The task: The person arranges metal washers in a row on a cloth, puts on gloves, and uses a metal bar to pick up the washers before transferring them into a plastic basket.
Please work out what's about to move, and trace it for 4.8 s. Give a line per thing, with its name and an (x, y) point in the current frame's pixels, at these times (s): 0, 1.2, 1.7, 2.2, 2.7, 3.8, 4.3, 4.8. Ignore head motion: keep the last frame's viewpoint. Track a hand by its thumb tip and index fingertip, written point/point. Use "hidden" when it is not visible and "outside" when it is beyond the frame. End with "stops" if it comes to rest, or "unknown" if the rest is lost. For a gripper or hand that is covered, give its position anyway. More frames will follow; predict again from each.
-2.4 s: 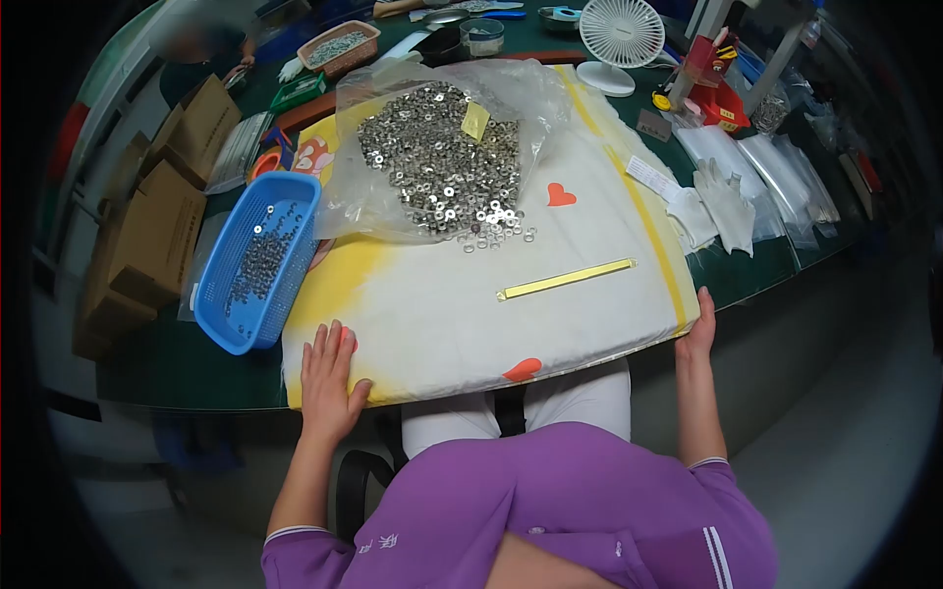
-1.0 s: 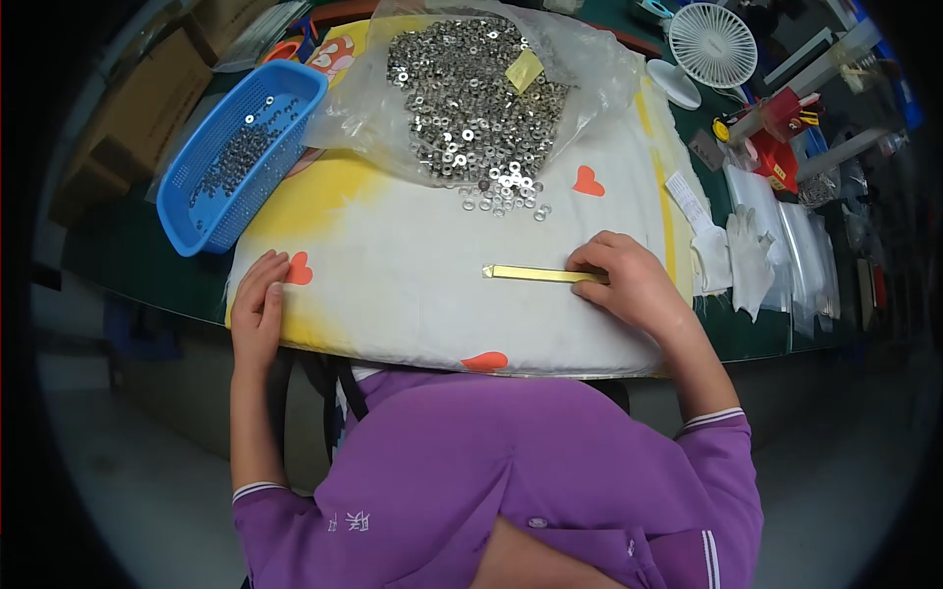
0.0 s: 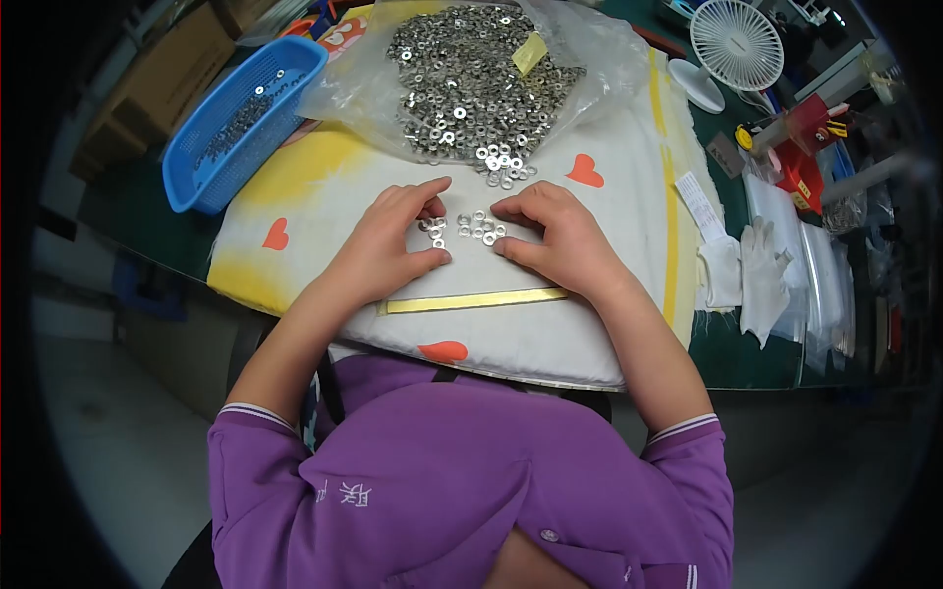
row of silver washers: (466, 228) (467, 234) (472, 236) (455, 235) (460, 236) (435, 236) stops
left hand: (438, 249)/(452, 183) (452, 246)/(468, 183) (454, 249)/(472, 186) (424, 246)/(435, 183) (428, 239)/(444, 199) (384, 252)/(395, 193) (381, 241)/(390, 189) (369, 233)/(384, 194)
right hand: (504, 243)/(501, 215) (502, 223)/(496, 205) (501, 247)/(493, 217) (504, 218)/(508, 214) (490, 249)/(477, 211) (483, 253)/(469, 197) stops

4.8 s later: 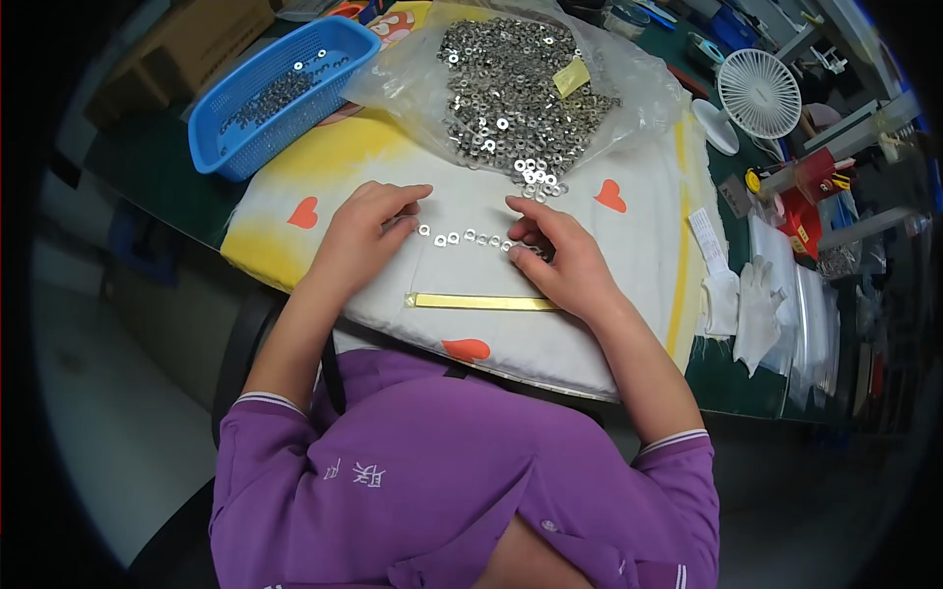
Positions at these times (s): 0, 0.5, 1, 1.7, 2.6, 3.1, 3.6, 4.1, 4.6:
row of silver washers: (471, 237) (468, 240) (498, 245) (475, 239) (519, 256) stops
white cotton glove: (759, 314) (759, 314) (759, 314) (759, 314) (759, 314) (751, 313) (549, 197) (504, 172) (547, 163)
left hand: (405, 225)/(426, 189) (438, 250)/(456, 195) (458, 253)/(488, 199) (416, 245)/(437, 193) (295, 166)/(309, 166) (290, 156)/(302, 144) (565, 293)/(577, 228) (504, 203)/(502, 199) (545, 301)/(548, 293)
right hand: (517, 253)/(513, 205) (508, 267)/(477, 208) (556, 203)/(529, 180) (556, 196)/(524, 183) (673, 272)/(657, 269) (745, 363)/(758, 360) (576, 261)/(577, 233) (541, 209)/(539, 192) (505, 126)/(511, 129)

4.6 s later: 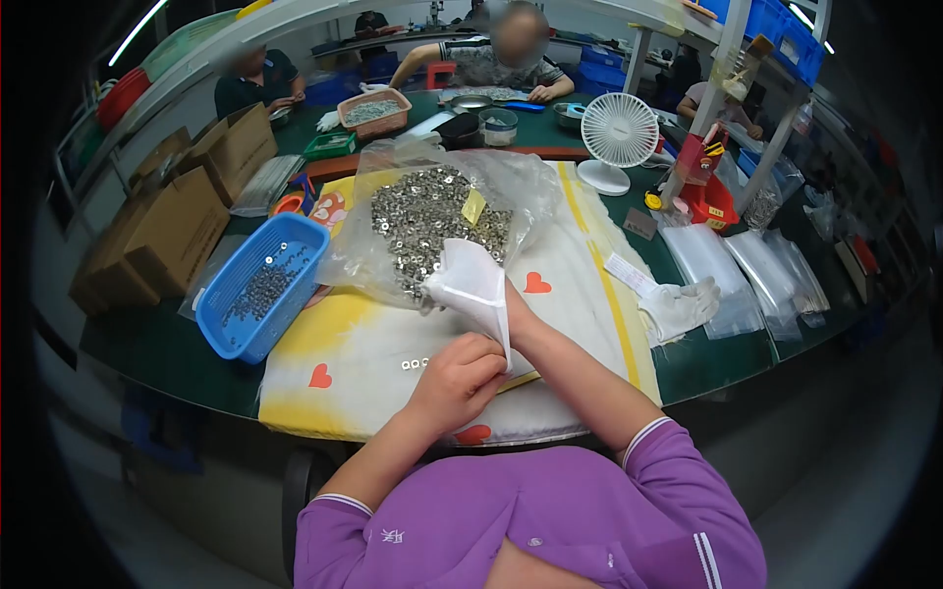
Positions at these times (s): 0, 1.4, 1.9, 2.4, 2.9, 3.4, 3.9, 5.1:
flat gold metal bar: (504, 386) (504, 386) (504, 386) (504, 386) (504, 386) (504, 386) (471, 389) (443, 343)
row of silver washers: (421, 362) (421, 362) (421, 362) (421, 362) (421, 362) (421, 362) (421, 362) (432, 340)
white cotton glove: (679, 308) (702, 296) (450, 306) (398, 333) (396, 343) hidden hidden hidden
left hand: (502, 375)/(500, 368) (421, 341)/(435, 341) (482, 364)/(486, 323) (385, 320)/(404, 306) (384, 300)/(402, 266) (367, 344)/(375, 335) (414, 406)/(408, 394) (382, 352)/(380, 345)
right hand: (432, 276)/(438, 274) (721, 283)/(718, 288) (462, 308)/(467, 296) (425, 391)/(422, 382) (411, 435)/(411, 428) (464, 396)/(455, 382) (534, 380)/(532, 368) (508, 339)/(504, 333)

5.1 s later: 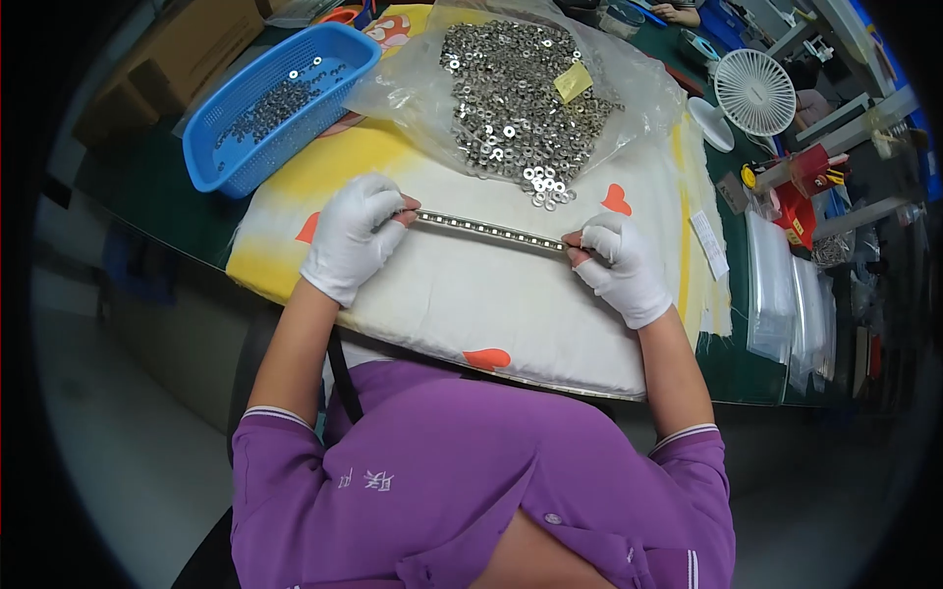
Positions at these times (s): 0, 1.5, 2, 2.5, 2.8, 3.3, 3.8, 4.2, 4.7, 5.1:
flat gold metal bar: (491, 231) (488, 219) (491, 219) (490, 220) (491, 221) (491, 223) (491, 222) (491, 223) (401, 130) (319, 70)
row of silver washers: (491, 230) (489, 211) (495, 211) (495, 211) (495, 210) (496, 213) (499, 214) (497, 213) (376, 125) (272, 60)
left hand: (406, 218)/(407, 209) (400, 192)/(400, 192) (403, 190)/(401, 191) (400, 187)/(399, 197) (400, 191)/(401, 196) (404, 203)/(403, 197) (405, 200)/(401, 194) (404, 195)/(402, 190) (360, 104)/(398, 87) (322, 59)/(336, 55)
right hand: (573, 257)/(571, 248) (563, 263)/(571, 245) (565, 262)/(570, 246) (568, 258)/(569, 248) (566, 258)/(570, 246) (568, 256)/(577, 238) (569, 256)/(575, 239) (570, 261)/(574, 240) (474, 191)/(459, 140) (332, 77)/(341, 25)

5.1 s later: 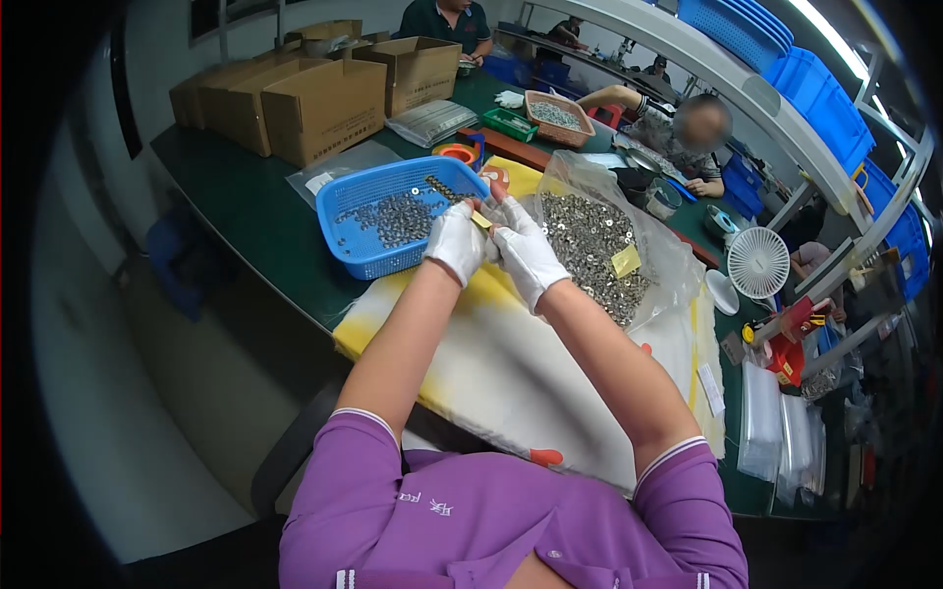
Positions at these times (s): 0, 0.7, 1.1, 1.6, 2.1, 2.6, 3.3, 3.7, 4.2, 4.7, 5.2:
flat gold metal bar: (470, 212) (589, 384) (606, 410) (624, 413) (626, 414) (618, 415) (623, 388) (617, 392) (615, 395) (597, 385) (590, 382)
blue plastic basket: (399, 215) (409, 207) (421, 216) stops
row of silver washers: hidden hidden (611, 341) (611, 341) (583, 337) (592, 343) (577, 362) (575, 367) (575, 375) (551, 363) (549, 360)
left hand: (464, 199)/(476, 201) (427, 241)/(430, 224) (492, 240)/(502, 213) (558, 299)/(565, 286) (551, 342)/(568, 315) (569, 380)/(583, 346) (564, 379)/(569, 354) (564, 373)/(566, 359) (561, 375)/(564, 365) (538, 371)/(540, 352) (532, 368)/(532, 356)
right hand: (492, 228)/(498, 185) (651, 406)/(635, 367) (666, 432)/(655, 407) (636, 400)/(632, 387) (586, 354)/(593, 327) (607, 410)/(608, 397) (593, 375)/(591, 364) (589, 377)/(589, 366) (582, 387)/(586, 380) (567, 378)/(569, 369) (562, 371)/(564, 360)

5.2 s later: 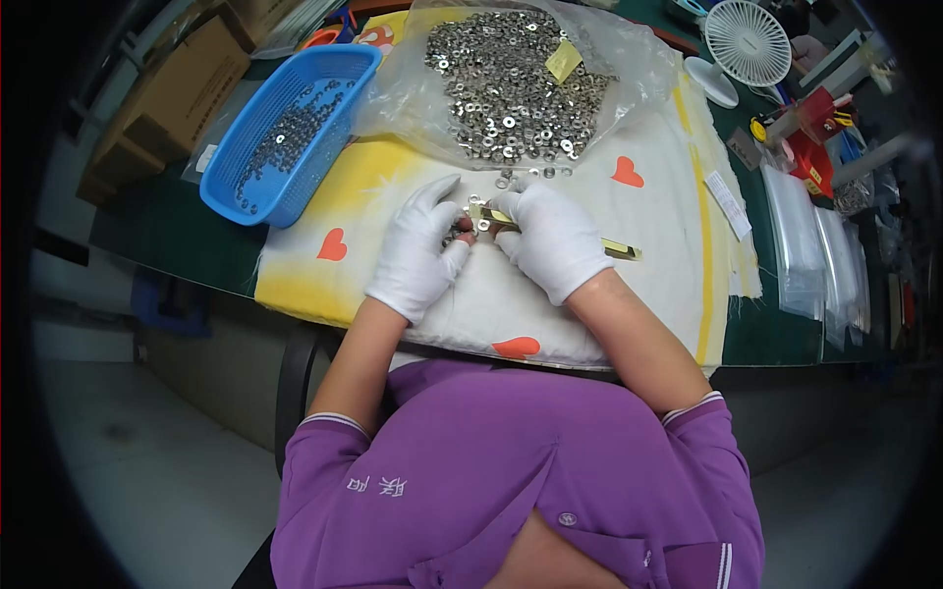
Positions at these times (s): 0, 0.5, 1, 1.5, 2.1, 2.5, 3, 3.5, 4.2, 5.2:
flat gold metal bar: (553, 231) (552, 222) (559, 225) (567, 234) (596, 222) (581, 216) (609, 236) (610, 238) (624, 227) (617, 233)
row of silver washers: (477, 224) (469, 223) (493, 229) (499, 236) (499, 235) (497, 235) (497, 235) (504, 235) (488, 234) (498, 236)
left hand: (464, 239)/(459, 223) (439, 236)/(433, 220) (469, 236)/(467, 218) (468, 238)/(480, 220) (445, 236)/(443, 218) (422, 232)/(418, 210) (426, 223)/(423, 214) (423, 214)/(416, 205) (411, 237)/(408, 225) (425, 230)/(436, 218)
right hand: (504, 230)/(504, 214) (507, 216)/(502, 202) (528, 223)/(512, 213) (536, 230)/(521, 223) (564, 216)/(549, 203) (541, 210)/(523, 198) (569, 237)/(568, 229) (569, 240)/(563, 231) (588, 236)/(584, 227) (578, 247)/(574, 233)

